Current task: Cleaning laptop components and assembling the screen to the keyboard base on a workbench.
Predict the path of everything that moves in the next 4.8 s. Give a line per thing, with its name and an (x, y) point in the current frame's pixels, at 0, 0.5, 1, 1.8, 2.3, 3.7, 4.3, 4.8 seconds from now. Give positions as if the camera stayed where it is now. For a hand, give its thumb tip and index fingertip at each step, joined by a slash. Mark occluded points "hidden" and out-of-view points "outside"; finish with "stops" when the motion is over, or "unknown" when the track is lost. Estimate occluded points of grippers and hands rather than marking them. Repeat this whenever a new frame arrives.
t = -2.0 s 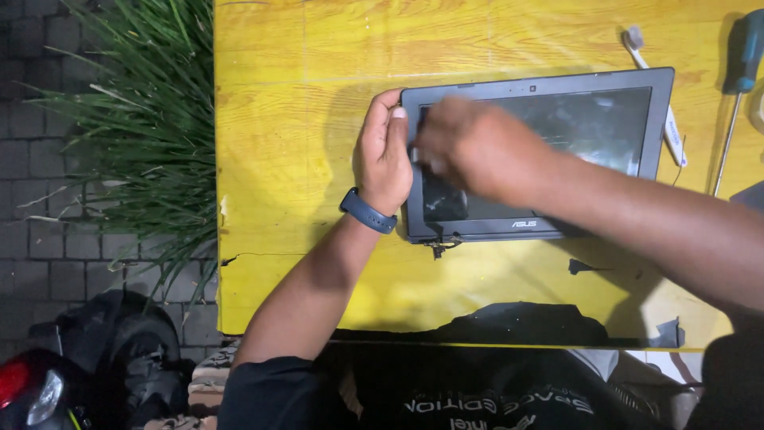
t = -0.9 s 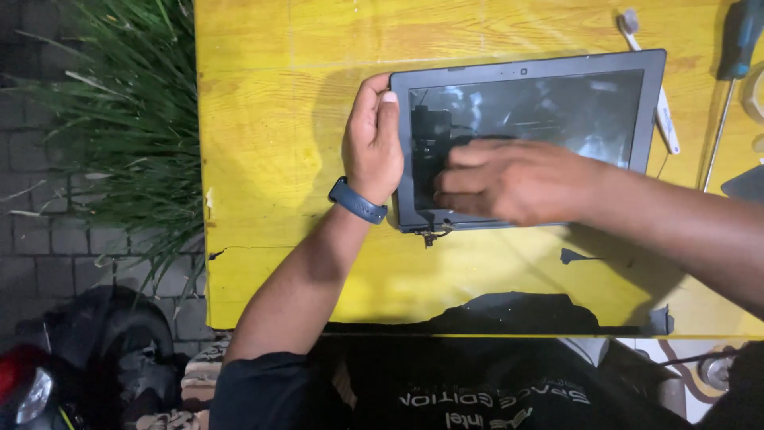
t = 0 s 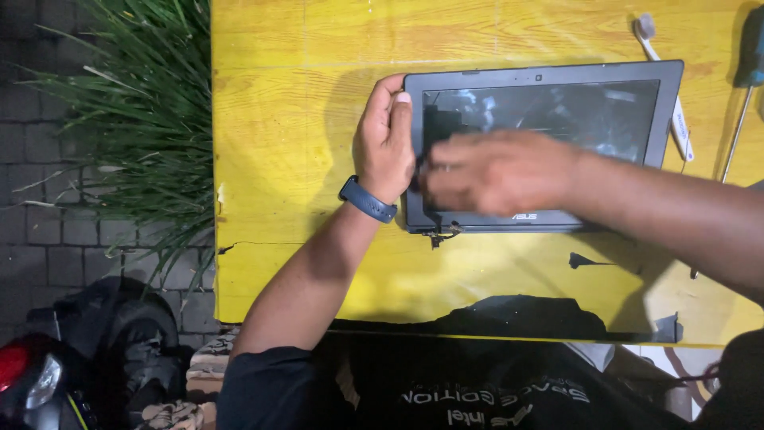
crumpled white tissue: hidden hidden hidden hidden hidden (422, 133) (447, 112) (643, 115)
right hand: (447, 212)/(447, 204) (441, 216)/(435, 210) (438, 144)/(429, 147) (463, 161)/(471, 155) (457, 185)/(468, 181) (430, 159)/(425, 139) (455, 139)/(444, 108) (615, 158)/(627, 108)

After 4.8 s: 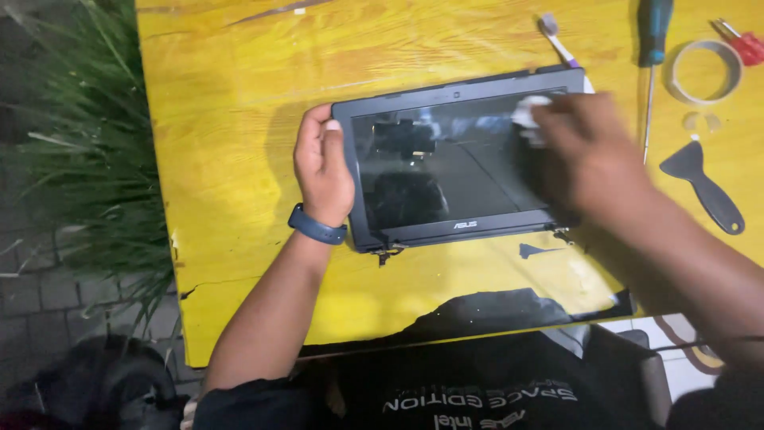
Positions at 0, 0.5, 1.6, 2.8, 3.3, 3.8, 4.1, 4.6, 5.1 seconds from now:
ASUS laptop screen panel: (461, 159) (458, 157) (490, 78) (532, 59) (556, 52) (496, 130) (497, 158) (533, 158) (533, 158)
laptop keyboard base: hidden hidden (473, 200) (472, 156) (303, 216) (124, 237) (261, 155) (380, 125) (413, 93)
crumpled white tissue: (530, 117) (543, 76) outside outside outside outside outside outside outside
right hand: (540, 152)/(538, 105) (562, 118)/(552, 99) (636, 59)/(637, 95) (618, 97)/(630, 130) (637, 91)/(650, 121) (577, 120)/(567, 143) (572, 140)/(580, 165) (697, 176)/(706, 140) (736, 182)/(758, 173)

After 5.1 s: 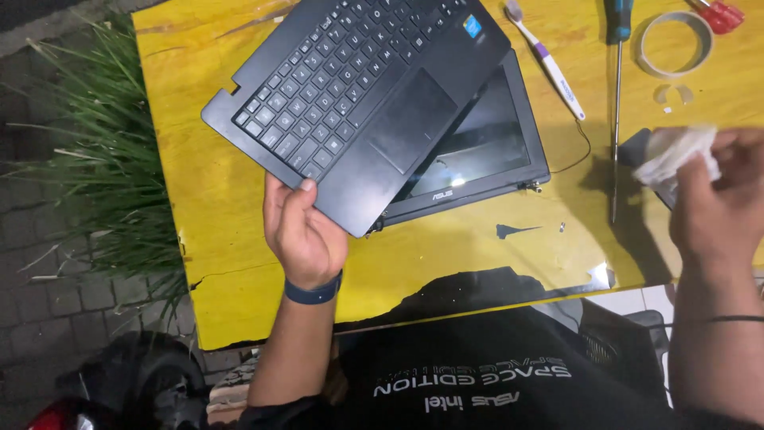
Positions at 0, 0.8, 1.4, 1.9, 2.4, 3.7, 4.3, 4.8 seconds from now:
laptop keyboard base: (358, 96) (369, 68) (378, 76) (392, 76) (389, 75) (420, 97) (415, 104) (420, 103)
crumpled white tissue: (677, 155) (461, 0) (416, 93) (398, 131) (393, 66) (345, 64) (398, 6) outside
left hand: (310, 186)/(287, 134) (317, 181)/(309, 169) (319, 184)/(318, 172) (324, 192)/(319, 174) (315, 178)/(334, 178) (348, 184)/(365, 167) (364, 194)/(358, 184) (353, 183)/(361, 148)
right hand: (694, 156)/(714, 146) (457, 106)/(461, 19) (512, 42)/outside (432, 167)/(395, 140) (428, 144)/(425, 73) (359, 56)/(376, 43) outside (516, 23)/outside

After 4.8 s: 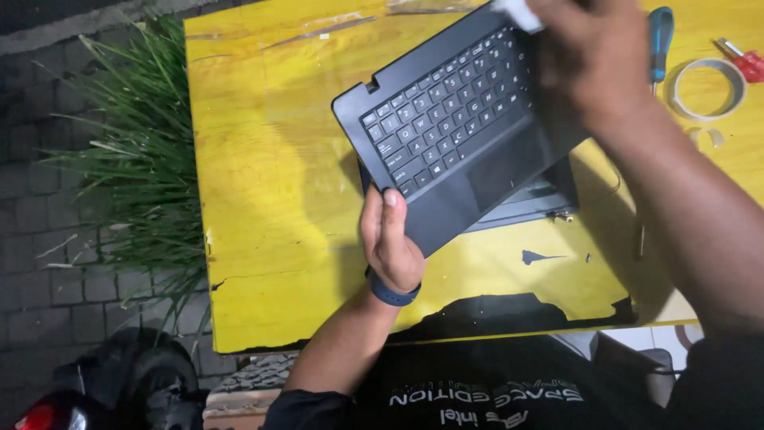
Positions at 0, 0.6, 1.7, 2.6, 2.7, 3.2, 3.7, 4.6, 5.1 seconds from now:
ASUS laptop screen panel: (525, 193) (525, 193) (525, 193) (525, 193) (525, 193) (536, 186) (565, 204) (714, 188) (688, 164)
laptop keyboard base: (463, 122) (458, 109) (465, 114) (337, 130) (327, 149) (280, 184) (284, 174) (345, 154) (350, 176)
crumpled white tissue: (517, 12) hidden hidden (718, 195) (727, 194) stops
left hand: (393, 194)/(402, 161) (387, 193)/(389, 188) (362, 160)/(367, 199) (226, 203)/(234, 166) (215, 223)/(228, 187) (179, 263)/(191, 227) (183, 251)/(198, 213) (248, 197)/(263, 174) (256, 211)/(265, 196)
right hand: (558, 54)/(523, 6) (618, 28)/(620, 23) unknown

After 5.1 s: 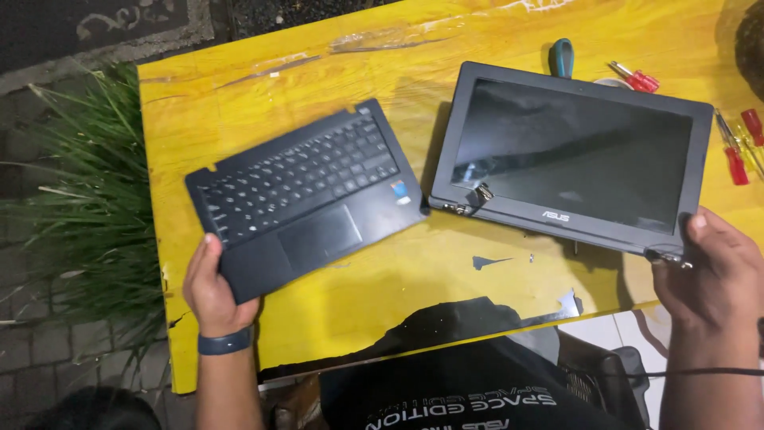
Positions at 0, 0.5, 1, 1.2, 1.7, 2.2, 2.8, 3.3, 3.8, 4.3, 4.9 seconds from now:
ASUS laptop screen panel: (571, 156) (478, 74) (363, 76) (351, 77) (351, 73) (347, 79) (347, 81) (348, 86) (351, 86) (351, 109) (362, 103)
laptop keyboard base: (306, 197) (384, 222) (389, 215) stops
left hand: (213, 236)/(223, 222) (293, 239)/(295, 216) (313, 240)/(287, 211) (311, 239)/(286, 211) (295, 166)/(261, 124) (303, 173)/(267, 133) (301, 172)/(268, 136) (290, 171)/(256, 134) (301, 185)/(257, 128) stops
right hand: (687, 218)/(671, 215) (571, 138)/(562, 125) (477, 82)/(474, 95) (465, 78)/(455, 81) (458, 78)/(451, 79) (457, 90)/(455, 99) (455, 97)/(451, 95) (448, 101)/(444, 90) (454, 96)/(449, 89) (464, 91)/(456, 90) (478, 95)/(470, 97)

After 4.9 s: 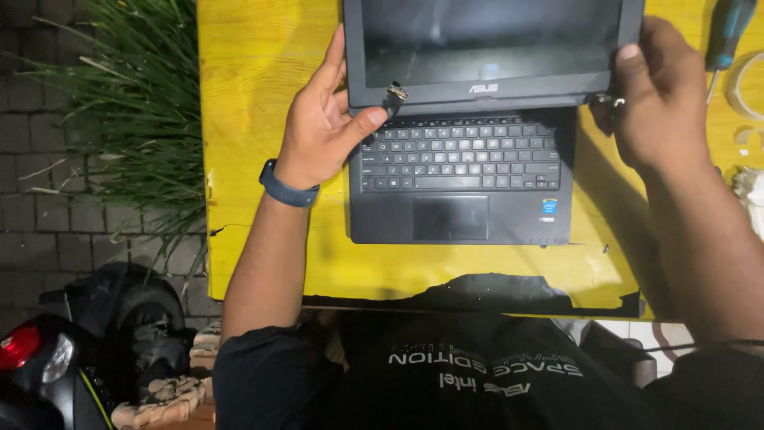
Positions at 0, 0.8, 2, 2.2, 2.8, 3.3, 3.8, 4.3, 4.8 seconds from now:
ASUS laptop screen panel: (489, 26) (481, 114) (473, 122) (475, 125) (472, 125) (477, 123) (479, 120) (488, 117) (488, 117)
white and purple toothbrush: hidden (636, 73) (661, 67) (476, 209) (457, 213) (443, 205) (447, 200) (644, 135) (644, 102)
left hand: (381, 113)/(339, 32) (391, 178)/(353, 127) (403, 196)/(399, 201) (397, 195)/(391, 174) (390, 193)/(388, 181) (390, 194)/(389, 179) (392, 193)/(388, 174) (406, 192)/(406, 189) (482, 220)/(488, 194)
right hand: (625, 43)/(609, 44) (586, 161)/(595, 161) (656, 109)/(649, 101) (503, 216)/(491, 207) (480, 238)/(465, 207) (478, 235)/(453, 199) (493, 239)/(455, 191) (635, 156)/(643, 146) (633, 129)/(643, 143)

